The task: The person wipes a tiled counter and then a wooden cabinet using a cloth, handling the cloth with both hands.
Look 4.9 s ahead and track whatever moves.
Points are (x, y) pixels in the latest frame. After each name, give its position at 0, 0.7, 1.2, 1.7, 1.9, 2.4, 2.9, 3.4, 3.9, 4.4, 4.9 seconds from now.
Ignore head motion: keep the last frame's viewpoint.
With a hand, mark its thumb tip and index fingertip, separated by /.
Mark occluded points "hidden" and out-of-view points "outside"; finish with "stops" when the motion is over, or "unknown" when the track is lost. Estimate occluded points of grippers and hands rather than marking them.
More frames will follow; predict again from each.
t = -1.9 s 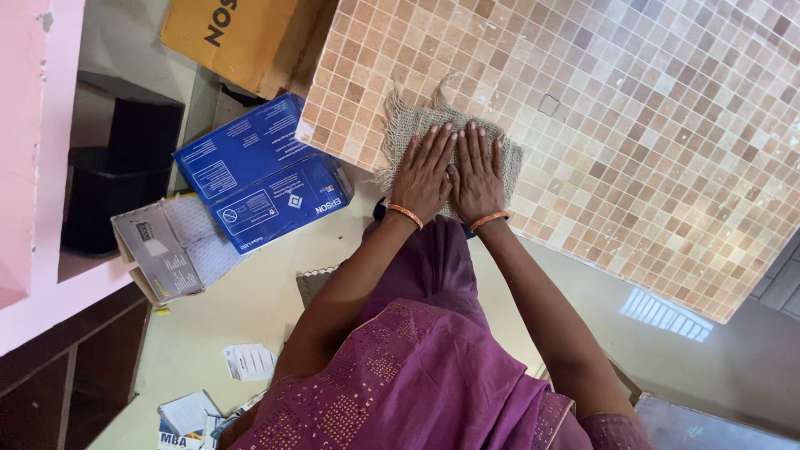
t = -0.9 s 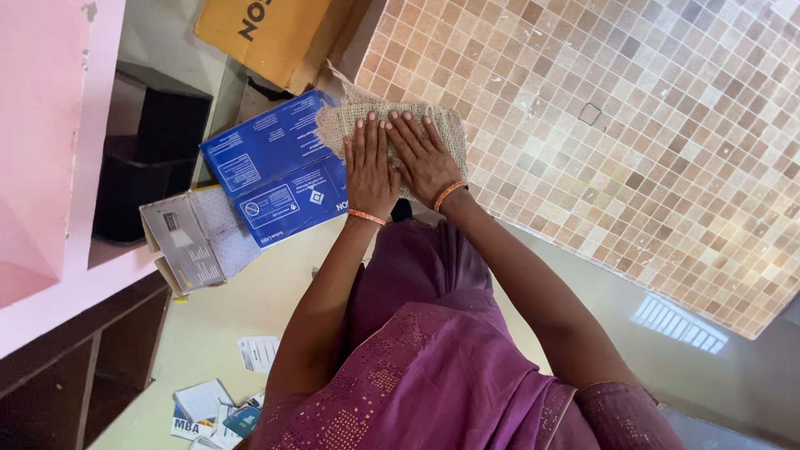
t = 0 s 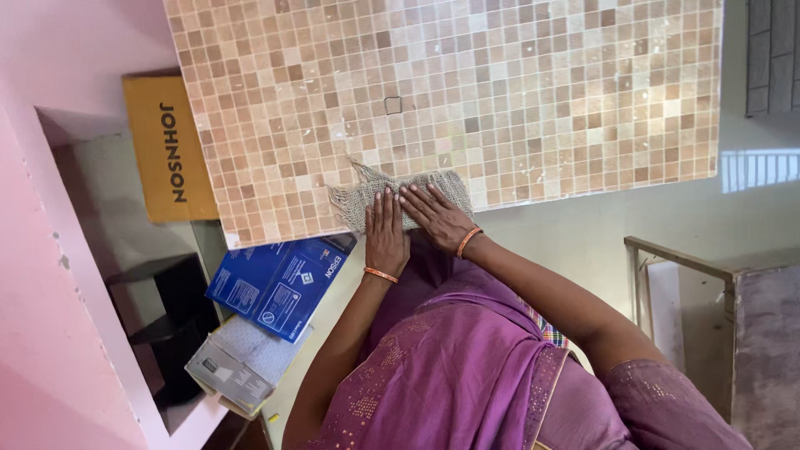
beige burlap cloth: (400, 200) (558, 174) (624, 159) (664, 126) (681, 130) (681, 164) (610, 180) (529, 177) (461, 167) (411, 121) (440, 112)
left hand: (405, 233)/(394, 195) (547, 208)/(559, 168) (603, 189)/(626, 149) (646, 153)/(672, 110) (672, 154)/(697, 116) (658, 200)/(700, 169) (586, 208)/(625, 188) (513, 214)/(529, 180) (451, 204)/(452, 163) (411, 159)/(397, 120) (445, 142)/(431, 104)
right hand: (420, 225)/(401, 196) (560, 210)/(567, 172) (620, 189)/(636, 154) (655, 145)/(681, 112) (679, 149)/(704, 120) (678, 195)/(704, 172) (620, 214)/(636, 188) (525, 204)/(536, 173) (455, 209)/(458, 161) (414, 153)/(404, 116) (447, 136)/(439, 102)

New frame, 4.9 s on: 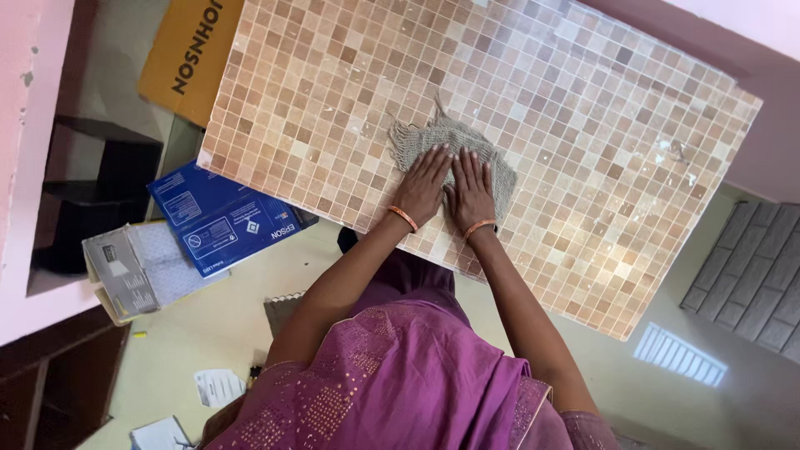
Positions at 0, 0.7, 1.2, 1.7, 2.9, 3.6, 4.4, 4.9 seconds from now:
beige burlap cloth: (452, 161) (390, 213) (256, 246) (132, 333) outside outside outside outside
left hand: (443, 188)/(449, 151) (388, 239)/(380, 209) (267, 275)/(236, 251) (160, 342)/(106, 341) outside outside outside outside
right hand: (447, 184)/(457, 153) (394, 234)/(389, 208) (278, 268)/(250, 247) (168, 328)/(122, 325) outside outside outside outside

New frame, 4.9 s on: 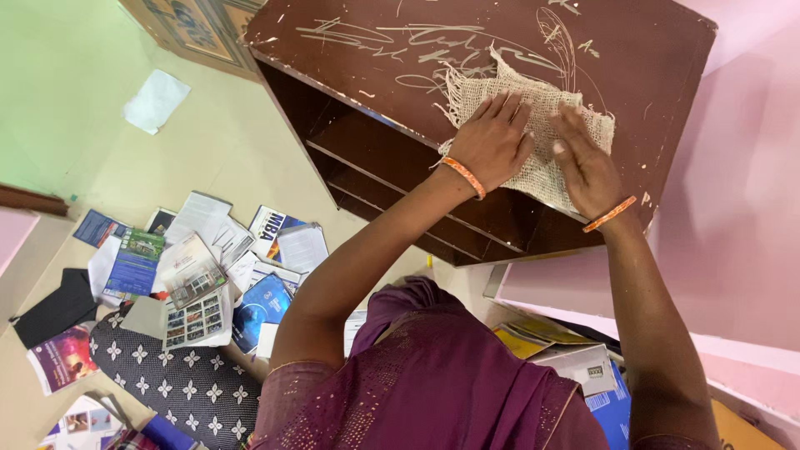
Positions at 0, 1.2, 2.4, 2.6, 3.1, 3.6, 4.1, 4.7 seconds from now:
beige burlap cloth: (529, 131) (373, 39) outside outside outside outside outside outside
left hand: (525, 142)/(519, 109) (367, 42)/outside outside outside outside outside outside outside
right hand: (556, 150)/(552, 119) (375, 55)/(370, 10) outside outside outside outside outside outside

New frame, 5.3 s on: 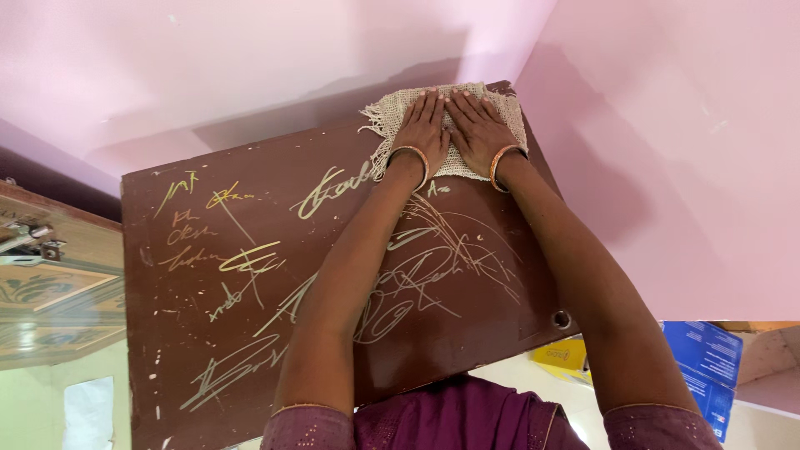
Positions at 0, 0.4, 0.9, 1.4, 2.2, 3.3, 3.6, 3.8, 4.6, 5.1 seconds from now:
beige burlap cloth: (448, 131) (468, 129) (471, 150) (402, 161) (280, 187) (190, 255) (211, 277) (231, 276) (342, 232) (419, 210)
left hand: (446, 129)/(438, 95) (482, 126)/(476, 93) (473, 153)/(467, 117) (400, 165)/(391, 129) (280, 189)/(262, 156) (186, 264)/(153, 233) (215, 283)/(181, 250) (238, 280)/(206, 247) (345, 238)/(326, 198) (420, 216)/(410, 175)
right hand: (451, 129)/(449, 98) (487, 128)/(487, 96) (476, 158)/(475, 121) (406, 167)/(400, 132) (283, 192)/(271, 158) (190, 264)/(165, 232) (219, 284)/(193, 251) (240, 283)/(215, 247) (350, 242)/(337, 203) (428, 222)/(422, 181)

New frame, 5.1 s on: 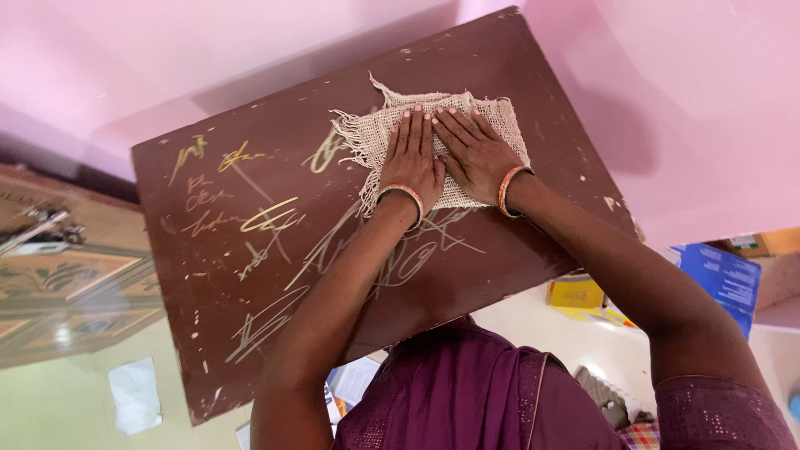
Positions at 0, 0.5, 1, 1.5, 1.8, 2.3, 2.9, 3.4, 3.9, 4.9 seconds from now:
beige burlap cloth: (436, 150) (515, 137) (538, 156) (514, 184) (450, 205) (349, 255) (260, 328) (252, 352) (289, 348) (471, 256)
left hand: (438, 157)/(424, 115) (519, 144)/(512, 100) (563, 166)/(555, 120) (513, 192)/(502, 147) (452, 214)/(436, 170) (348, 260)/(322, 222) (257, 335)/(219, 305) (247, 363)/(212, 333) (290, 355)/(261, 318) (469, 262)/(455, 218)
right hand: (447, 161)/(438, 119) (527, 149)/(526, 104) (567, 170)/(565, 126) (521, 193)/(515, 151) (459, 215)/(447, 173) (359, 261)/(335, 224) (269, 334)/(235, 302) (260, 369)/(222, 339) (302, 364)/(272, 327) (481, 273)/(469, 229)

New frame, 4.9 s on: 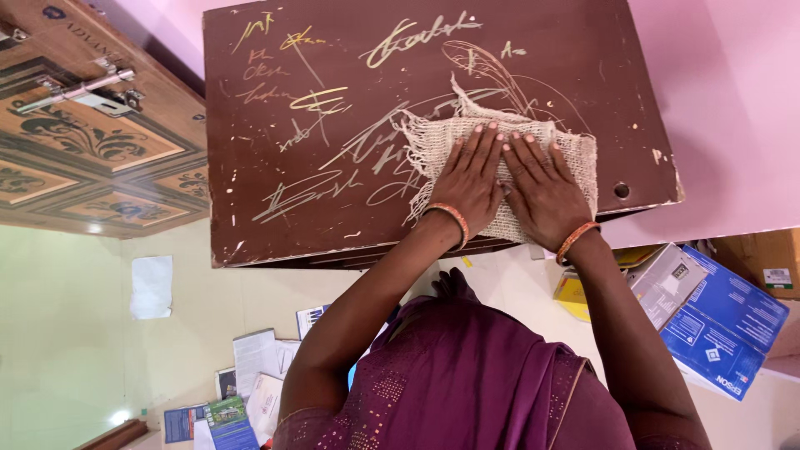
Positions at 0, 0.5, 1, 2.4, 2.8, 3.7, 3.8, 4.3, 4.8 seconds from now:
beige burlap cloth: (502, 174) (585, 158) (606, 145) (375, 209) (332, 221) (329, 253) (348, 257) (424, 293) (365, 248)
left hand: (499, 182)/(496, 136) (582, 169)/(586, 121) (619, 167)/(625, 119) (359, 234)/(358, 195) (317, 246)/(311, 208) (349, 289)/(302, 256) (358, 301)/(319, 267) (430, 306)/(396, 279) (408, 248)/(381, 224)
right hand: (509, 190)/(508, 144) (588, 177)/(597, 133) (625, 172)/(632, 131) (397, 237)/(371, 213) (352, 245)/(326, 225) (360, 273)/(327, 265) (379, 281)/(343, 275) (439, 298)/(407, 284) (413, 247)/(396, 223)

